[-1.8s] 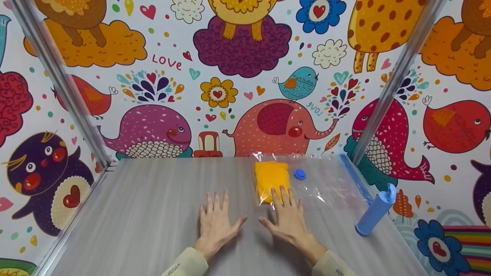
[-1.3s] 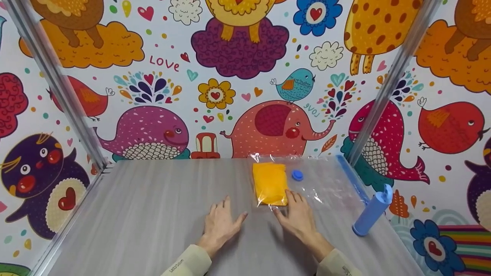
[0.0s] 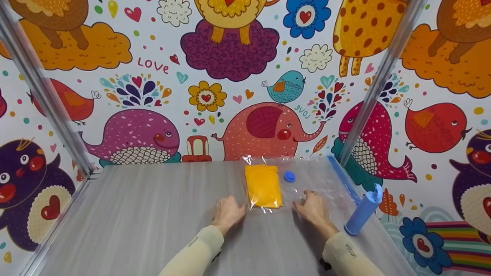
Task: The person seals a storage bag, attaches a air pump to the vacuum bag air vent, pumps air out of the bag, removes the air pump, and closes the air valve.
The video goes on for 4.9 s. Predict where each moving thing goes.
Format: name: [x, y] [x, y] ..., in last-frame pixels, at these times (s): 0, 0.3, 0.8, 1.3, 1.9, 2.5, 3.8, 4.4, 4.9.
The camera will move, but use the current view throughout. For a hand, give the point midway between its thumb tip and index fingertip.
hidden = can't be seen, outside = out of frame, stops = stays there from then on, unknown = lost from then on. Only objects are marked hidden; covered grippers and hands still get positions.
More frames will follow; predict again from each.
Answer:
clear vacuum storage bag with blue zip and yellow cloth inside: [298, 182] [298, 182] [298, 182] [297, 182] [289, 184] [278, 186] [257, 192] [247, 196] [233, 201]
left hand: [241, 209] [246, 206] [250, 203] [247, 203] [237, 203] [221, 205] [194, 209] [179, 208] [161, 210]
right hand: [299, 200] [300, 202] [297, 211] [295, 211] [292, 215] [299, 214] [314, 209] [303, 220] [292, 226]

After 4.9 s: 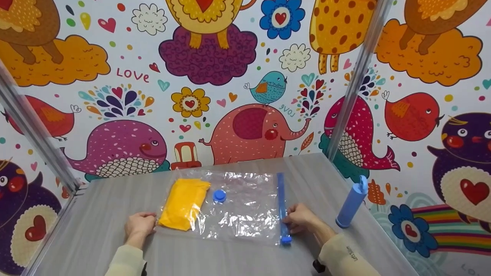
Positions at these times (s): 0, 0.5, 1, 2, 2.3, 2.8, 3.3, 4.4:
clear vacuum storage bag with blue zip and yellow cloth inside: [224, 205] [208, 216] [198, 223] [192, 221] stops
left hand: [152, 221] [133, 235] [118, 238] [225, 231] [239, 251] [239, 244] [232, 233] [228, 236]
right hand: [285, 224] [272, 237] [260, 244] [246, 229] [245, 226] [246, 225] [243, 218] [226, 231]

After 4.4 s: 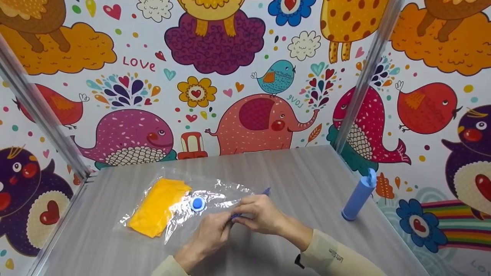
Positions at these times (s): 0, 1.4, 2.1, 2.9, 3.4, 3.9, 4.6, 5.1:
right hand: [231, 221] [235, 216] [235, 218] [238, 218] [239, 217] stops

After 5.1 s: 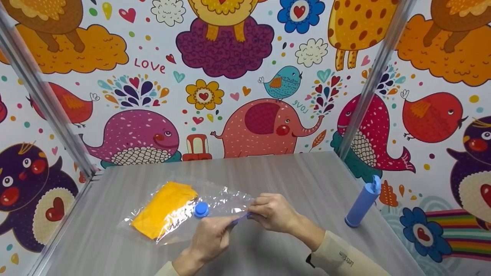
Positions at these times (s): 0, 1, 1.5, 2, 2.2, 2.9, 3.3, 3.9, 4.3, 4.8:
right hand: [246, 217] [248, 217] [249, 217] [249, 216] [249, 216] [251, 217] [251, 216] [252, 215] [253, 213] [255, 212]

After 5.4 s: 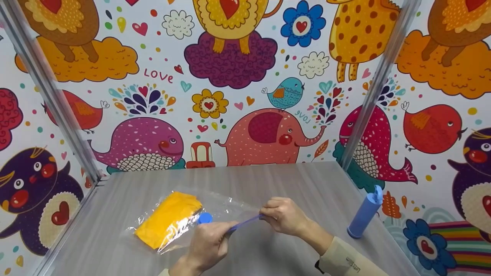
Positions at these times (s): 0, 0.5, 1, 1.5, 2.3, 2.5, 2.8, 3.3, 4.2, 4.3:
right hand: [258, 219] [260, 218] [261, 217] [260, 216] [264, 215] stops

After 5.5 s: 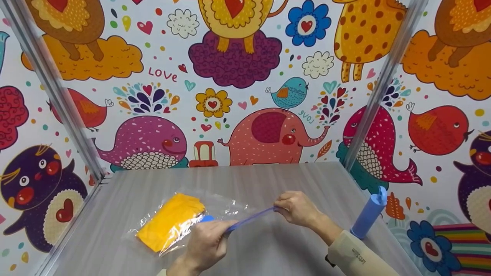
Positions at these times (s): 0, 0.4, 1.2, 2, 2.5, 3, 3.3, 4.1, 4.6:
clear vacuum storage bag with blue zip and yellow cloth inside: [206, 222] [206, 221] [206, 223] [206, 223] [207, 224] [209, 225] [211, 227] [218, 228] [219, 226]
left hand: [234, 230] [235, 230] [231, 228] [234, 227] [238, 226] [244, 228] [253, 235] [190, 215] [173, 228]

